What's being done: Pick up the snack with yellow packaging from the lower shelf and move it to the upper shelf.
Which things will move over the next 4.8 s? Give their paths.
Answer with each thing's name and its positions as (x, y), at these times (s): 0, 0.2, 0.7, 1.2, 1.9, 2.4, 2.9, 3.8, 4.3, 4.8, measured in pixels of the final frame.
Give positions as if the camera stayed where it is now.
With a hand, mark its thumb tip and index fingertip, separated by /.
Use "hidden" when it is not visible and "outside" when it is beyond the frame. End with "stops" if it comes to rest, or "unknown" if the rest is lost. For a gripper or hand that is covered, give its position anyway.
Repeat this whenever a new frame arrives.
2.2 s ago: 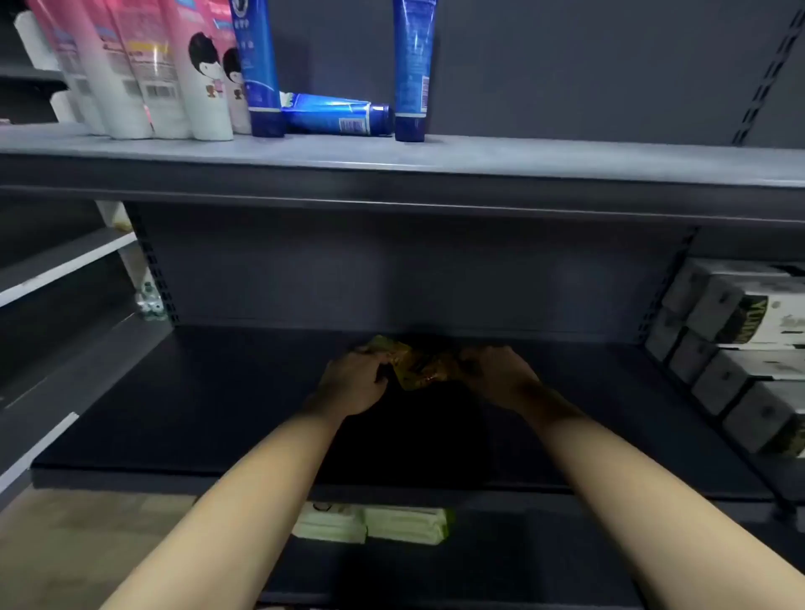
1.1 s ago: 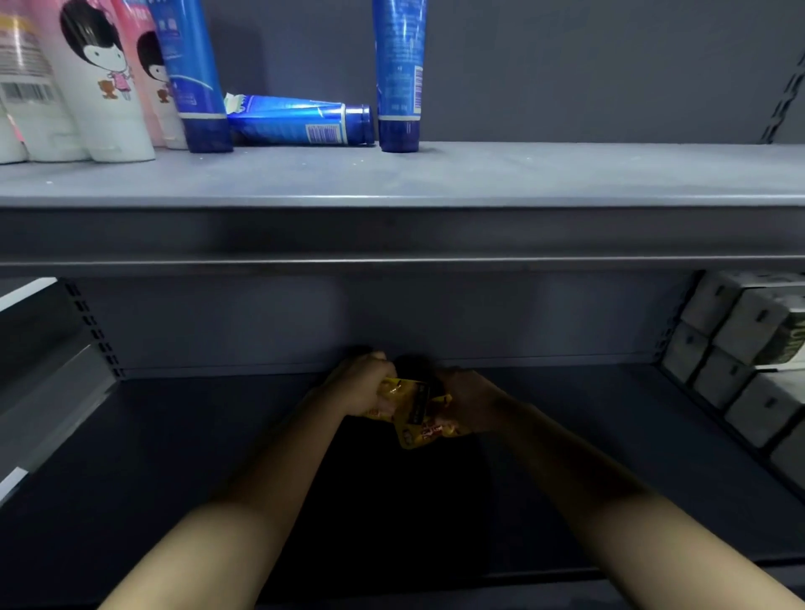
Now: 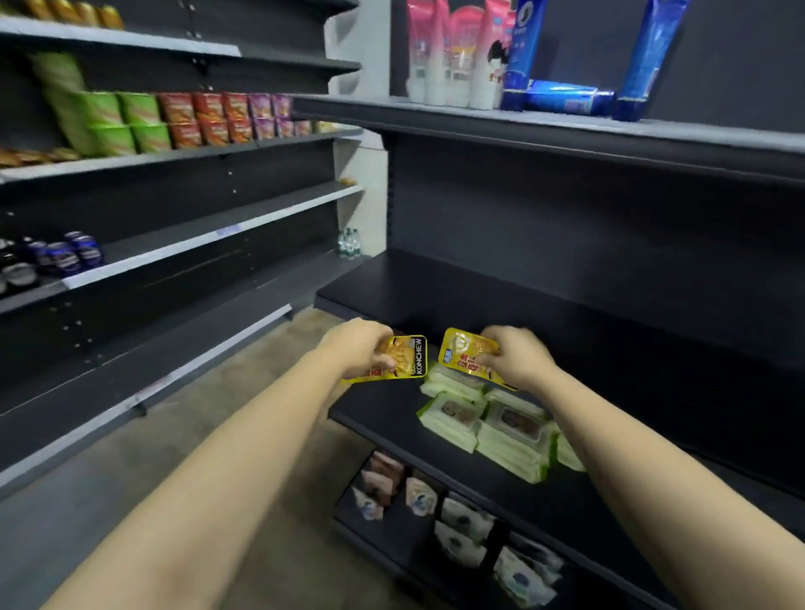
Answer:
yellow snack packet: (392, 358) (297, 364) (12, 373) outside outside outside outside outside outside outside
yellow snack packet: (469, 353) (368, 353) (75, 337) outside outside outside outside outside outside outside
left hand: (398, 362)/(382, 350) (305, 368)/(289, 360) (24, 380)/outside outside outside outside outside outside outside outside
right hand: (476, 357)/(479, 347) (384, 355)/(385, 347) (136, 338)/(143, 332) (10, 340)/(14, 333) outside outside outside outside outside outside

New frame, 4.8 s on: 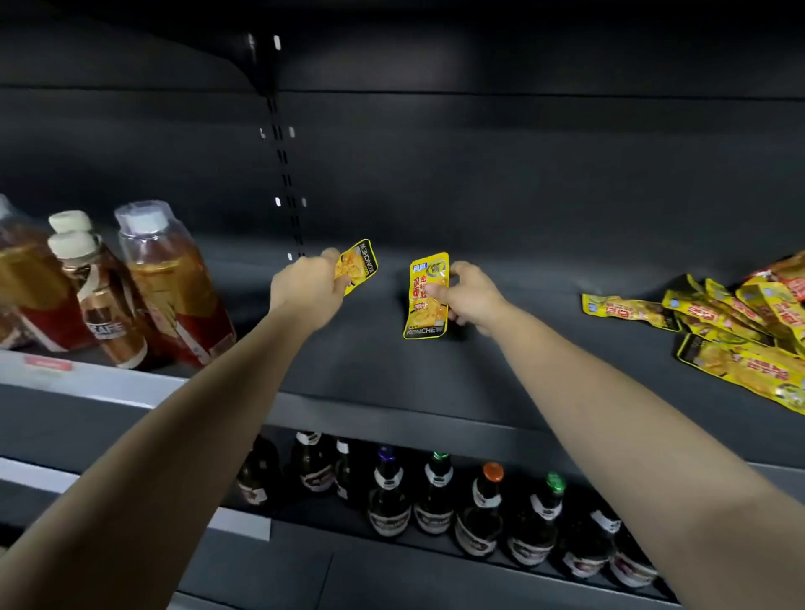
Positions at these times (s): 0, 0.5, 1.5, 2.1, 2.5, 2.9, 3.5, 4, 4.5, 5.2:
yellow snack packet: (351, 268) (313, 256) (304, 254) (329, 269) (354, 252) (369, 265) (339, 279) (346, 296) (343, 298) (354, 308)
yellow snack packet: (428, 296) (371, 290) (365, 289) stops
left hand: (344, 273)/(327, 266) (305, 263)/(291, 261) (300, 261)/(287, 259) (320, 289)/(323, 263) (353, 254)/(340, 243) (355, 257)/(354, 240) (339, 262)/(342, 245) (350, 288)/(346, 264) (349, 290)/(345, 267) (359, 297)/(353, 280)
right hand: (426, 288)/(437, 283) (377, 283)/(391, 289) (370, 278)/(394, 275) (378, 273)/(395, 269) (432, 281)/(447, 275) (442, 285)/(455, 279) (444, 291)/(453, 294) (448, 303)/(454, 297) stops

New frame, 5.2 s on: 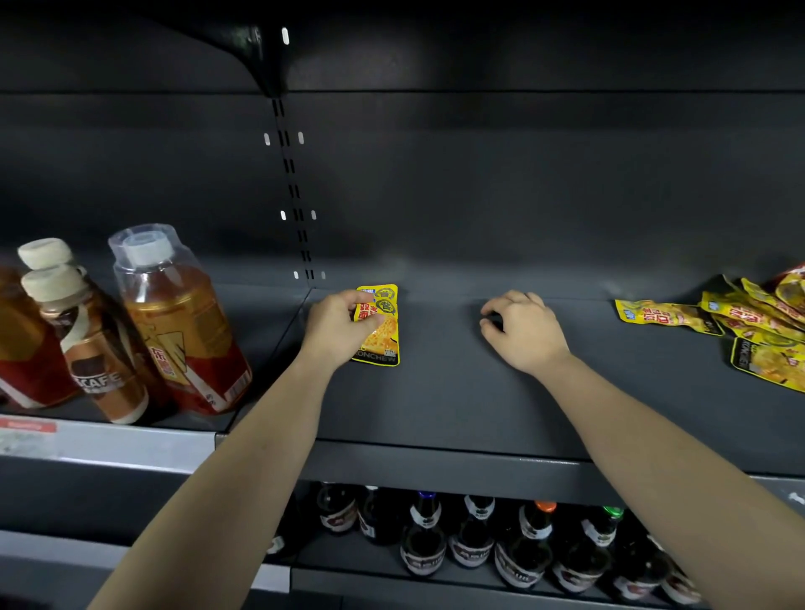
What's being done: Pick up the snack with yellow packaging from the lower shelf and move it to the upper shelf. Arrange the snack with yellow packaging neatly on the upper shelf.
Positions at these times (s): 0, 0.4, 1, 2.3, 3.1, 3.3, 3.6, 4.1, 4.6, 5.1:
yellow snack packet: (772, 362) (772, 362) (772, 362) (758, 315) (728, 321) (719, 318) (682, 321) (586, 302) (506, 310) (407, 304)
yellow snack packet: hidden hidden hidden outside outside outside (800, 316) (703, 298) (575, 289) (485, 287)
left hand: (382, 318)/(372, 299) (379, 324)/(374, 310) (558, 314)/(558, 300) outside/(800, 310) (787, 318)/(772, 309) (783, 345)/(766, 304) (732, 358)/(721, 298) (613, 324)/(602, 297) (529, 317)/(510, 280) (421, 295)/(410, 277)
right hand: (485, 319)/(483, 310) (485, 318)/(483, 311) (639, 325)/(633, 318) outside outside outside (786, 326)/(784, 293) (678, 311)/(688, 294) (563, 299)/(575, 283) (476, 296)/(487, 278)

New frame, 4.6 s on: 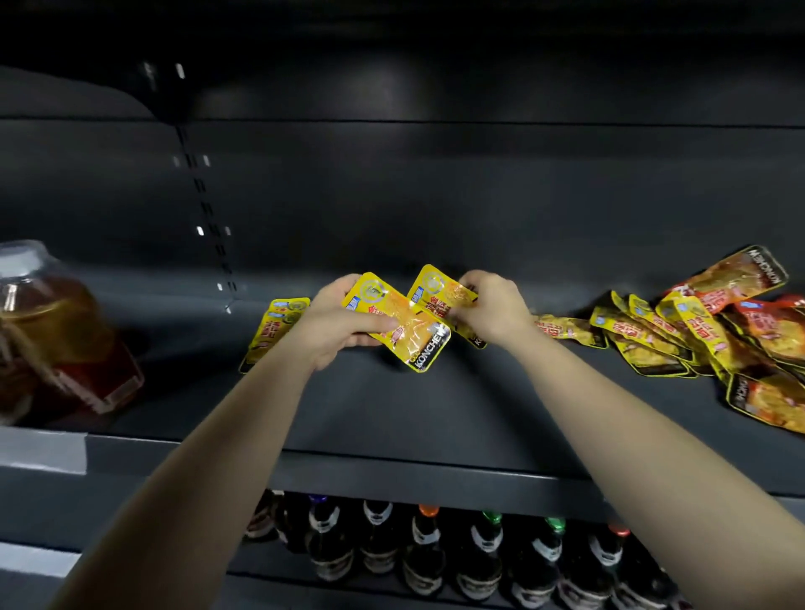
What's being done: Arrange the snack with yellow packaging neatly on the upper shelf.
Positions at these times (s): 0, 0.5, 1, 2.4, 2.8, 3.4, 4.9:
yellow snack packet: (398, 322) (298, 316) (260, 336) (270, 352) (269, 355) hidden (271, 332)
yellow snack packet: (447, 303) (369, 300) (369, 305) (386, 307) (389, 306) (271, 361) (242, 367)
left hand: (397, 328)/(386, 294) (300, 307)/(294, 290) (255, 317)/(252, 309) (268, 341)/(268, 332) (269, 342)/(264, 330) (230, 332)/(234, 315) (498, 343)/(502, 315)
right hand: (447, 312)/(456, 297) (367, 308)/(375, 292) (372, 312)/(374, 298) (382, 312)/(388, 300) (381, 311)/(389, 299) (258, 352)/(274, 347) (544, 348)/(544, 337)

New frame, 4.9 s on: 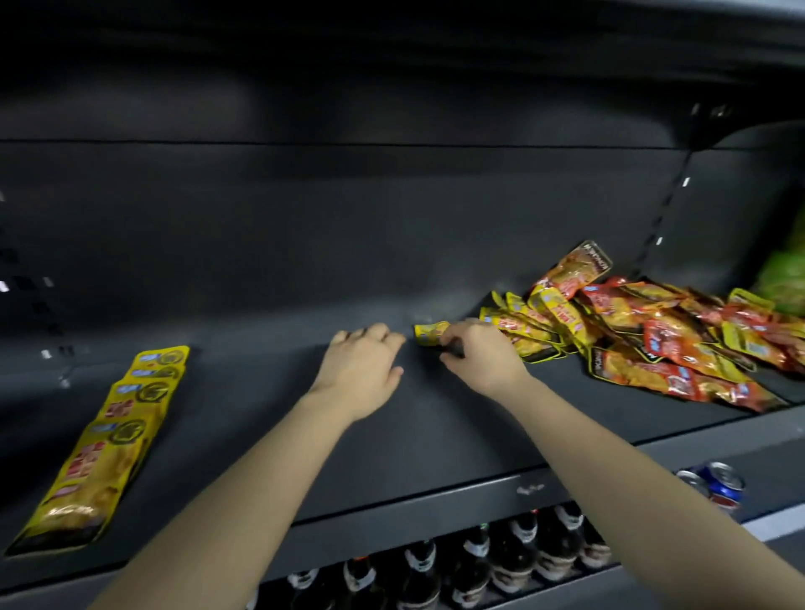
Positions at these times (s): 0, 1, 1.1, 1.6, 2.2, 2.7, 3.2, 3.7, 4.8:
yellow snack packet: (434, 333) (474, 335) (476, 337) (498, 314) (555, 292) (555, 297) (544, 302) (463, 334) (224, 403)
yellow snack packet: hidden (490, 319) (490, 319) (490, 319) (490, 319) (493, 312) (455, 324) (372, 354) (47, 465)
left hand: (403, 360)/(403, 331) (457, 338)/(452, 325) (451, 339)/(450, 331) (473, 319)/(480, 312) (466, 323)/(461, 321) (511, 322)/(492, 323) (455, 295)/(458, 290) (391, 347)/(368, 307) (35, 442)/(17, 431)
right hand: (445, 356)/(444, 345) (499, 328)/(507, 331) (507, 321)/(513, 328) (509, 312)/(502, 315) (542, 295)/(541, 287) (539, 296)/(540, 290) (533, 305)/(534, 299) (449, 333)/(457, 330) (236, 395)/(235, 389)

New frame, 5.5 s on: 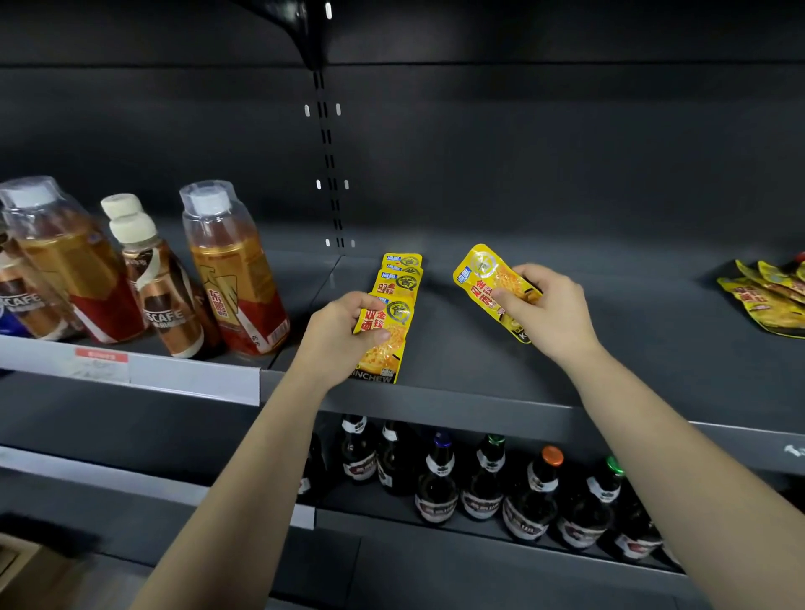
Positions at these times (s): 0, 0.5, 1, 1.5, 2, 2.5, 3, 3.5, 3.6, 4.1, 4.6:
yellow snack packet: (498, 291) (497, 292) (460, 280) (444, 283) (442, 285) (440, 283) stops
yellow snack packet: (765, 306) (765, 306) (765, 306) (765, 306) (765, 306) (765, 306) (765, 306) (765, 306) (765, 306) (773, 304) (792, 275)
left hand: (384, 333)/(383, 308) (386, 308)/(382, 279) (417, 268)/(411, 249) (411, 267)/(409, 250) (411, 266)/(410, 248) (403, 260)/(402, 243) (493, 263)/(481, 243) (741, 282)/(724, 246) (771, 290)/(747, 252) (796, 293)/(767, 269) (796, 259)/outside
right hand: (497, 290)/(496, 283) (494, 288)/(497, 288) (460, 267)/(478, 269) (447, 269)/(459, 283) (446, 272)/(462, 285) (444, 270)/(471, 263) (557, 278)/(558, 278) (789, 299)/(783, 290) outside outside outside/(802, 255)

